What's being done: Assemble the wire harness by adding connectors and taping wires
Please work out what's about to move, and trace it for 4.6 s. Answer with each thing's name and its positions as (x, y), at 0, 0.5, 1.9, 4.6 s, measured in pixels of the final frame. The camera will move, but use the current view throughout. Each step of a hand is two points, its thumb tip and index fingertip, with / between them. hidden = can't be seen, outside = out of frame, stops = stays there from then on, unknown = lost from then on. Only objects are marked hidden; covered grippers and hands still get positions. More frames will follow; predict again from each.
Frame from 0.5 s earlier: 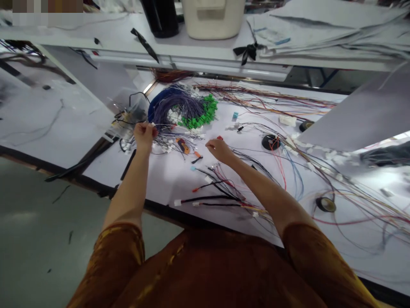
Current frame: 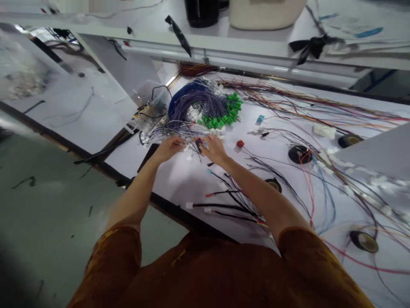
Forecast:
white connector with blue and white wires: hidden hidden (186, 152) (275, 282)
left hand: (179, 141)/(177, 140) (148, 145)/(146, 144) (193, 157)/(187, 150) (248, 281)/(281, 297)
right hand: (201, 146)/(201, 142) (205, 164)/(201, 163) (193, 152)/(190, 154) outside/(256, 290)

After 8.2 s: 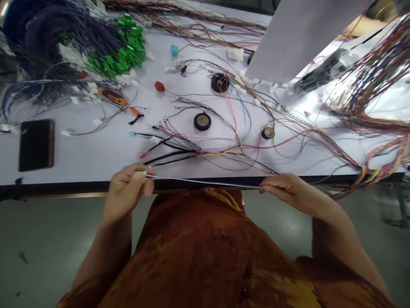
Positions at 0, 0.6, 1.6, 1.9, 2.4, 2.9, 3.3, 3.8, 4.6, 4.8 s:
white connector with blue and white wires: (199, 181) (184, 165) (201, 162) (210, 171) (219, 164) (220, 164) (220, 163) (203, 161) (163, 158) (152, 165)
left hand: (147, 171)/(152, 177) (167, 163)/(166, 164) (202, 150)/(209, 146) (228, 149)/(233, 150) (240, 144)/(242, 145) (233, 147)/(236, 146) (236, 144)/(240, 145) (205, 130)/(209, 128) (142, 122)/(135, 115) (137, 134)/(135, 127)
right hand: (260, 190)/(260, 198) (245, 165)/(241, 162) (246, 161)/(242, 152) (246, 156)/(243, 156) (247, 155)/(245, 155) (244, 153)/(245, 155) (242, 156)/(242, 155) (240, 154)/(241, 155) (240, 153)/(241, 155) (246, 156)/(247, 150)

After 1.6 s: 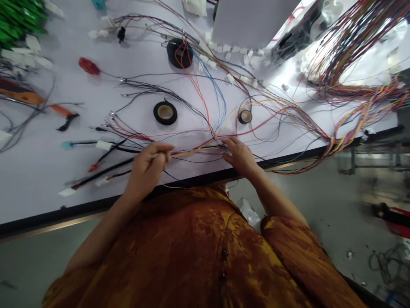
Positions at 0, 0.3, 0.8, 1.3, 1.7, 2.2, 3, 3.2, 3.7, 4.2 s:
white connector with blue and white wires: (168, 171) (186, 172) (195, 162) (196, 162) (195, 161) (174, 164) (104, 187) (90, 198) (59, 204) (53, 189)
left hand: (166, 155)/(175, 149) (201, 144)/(208, 143) (214, 137)/(218, 137) (207, 141)/(210, 138) (210, 137)/(214, 137) (168, 125)/(174, 121) (38, 147)/(21, 135) (44, 163)/(35, 152) outside (27, 181)/(43, 174)
right hand: (224, 153)/(219, 143) (224, 148)/(220, 147) (224, 147)/(221, 147) (221, 145)/(222, 146) (219, 148)/(220, 147) (217, 145)/(219, 146) (217, 144)/(219, 145) (223, 148)/(224, 140) (11, 188)/outside outside/(2, 189)

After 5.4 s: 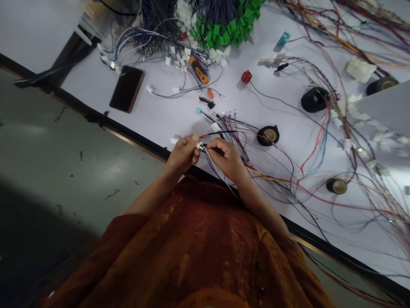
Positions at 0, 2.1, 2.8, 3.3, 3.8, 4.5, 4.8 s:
white connector with blue and white wires: (210, 161) (274, 161) hidden hidden hidden hidden hidden
pair of long dark wires: hidden (371, 199) outside (391, 253) (355, 195) (319, 185) (307, 189)
left hand: (201, 133)/(197, 148) (286, 161)/(292, 155) (335, 169)/(343, 164) outside outside (339, 135)/(322, 140) (331, 158)/(323, 164)
right hand: (206, 149)/(207, 154) (372, 202)/(361, 198) outside (361, 246)/(332, 236) (331, 224)/(319, 223) (330, 215)/(315, 214) (324, 218)/(307, 215)

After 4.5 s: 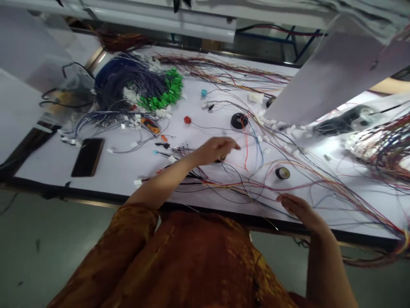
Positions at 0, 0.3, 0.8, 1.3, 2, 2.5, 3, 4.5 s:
pair of long dark wires: (256, 178) (256, 184) (239, 164) (219, 150) (232, 164) (256, 181) (223, 175) (172, 189)
left hand: (236, 144)/(233, 149) (254, 157)/(252, 162) (204, 107)/(203, 111) (159, 112)/(153, 118) (176, 151)/(176, 146) (227, 149)/(227, 160) (173, 171)/(175, 179) (138, 177)/(145, 178)
right hand: (279, 198)/(276, 202) (275, 202)/(270, 206) (285, 200)/(277, 204) (281, 182)/(284, 188) (299, 179)/(292, 185) (297, 186)/(298, 185) (283, 166)/(288, 158) (144, 179)/(154, 182)

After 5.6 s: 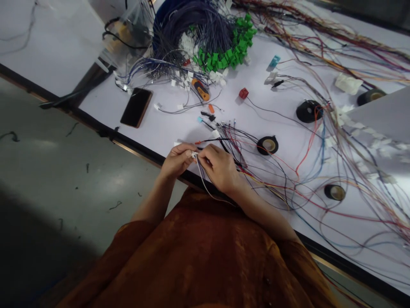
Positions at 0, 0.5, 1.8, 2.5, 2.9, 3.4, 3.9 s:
large black tape roll: (267, 145) (267, 145) (267, 145) (257, 124) (207, 140) (196, 160) (220, 142)
white connector with blue and white wires: (202, 173) (209, 173) (197, 148) (198, 147) (193, 146) (194, 144) (199, 148)
left hand: (192, 152)/(194, 150) (197, 157)/(198, 155) (188, 136)/(187, 138) (188, 137)/(191, 138) (189, 139)/(191, 141) (191, 136)/(193, 138) (193, 145)/(194, 143)
right hand: (200, 156)/(202, 164) (204, 160)/(206, 167) (338, 210)/(354, 201) (262, 124)/(263, 114) (207, 135)/(208, 131) (193, 175)/(192, 161) (224, 139)/(220, 136)

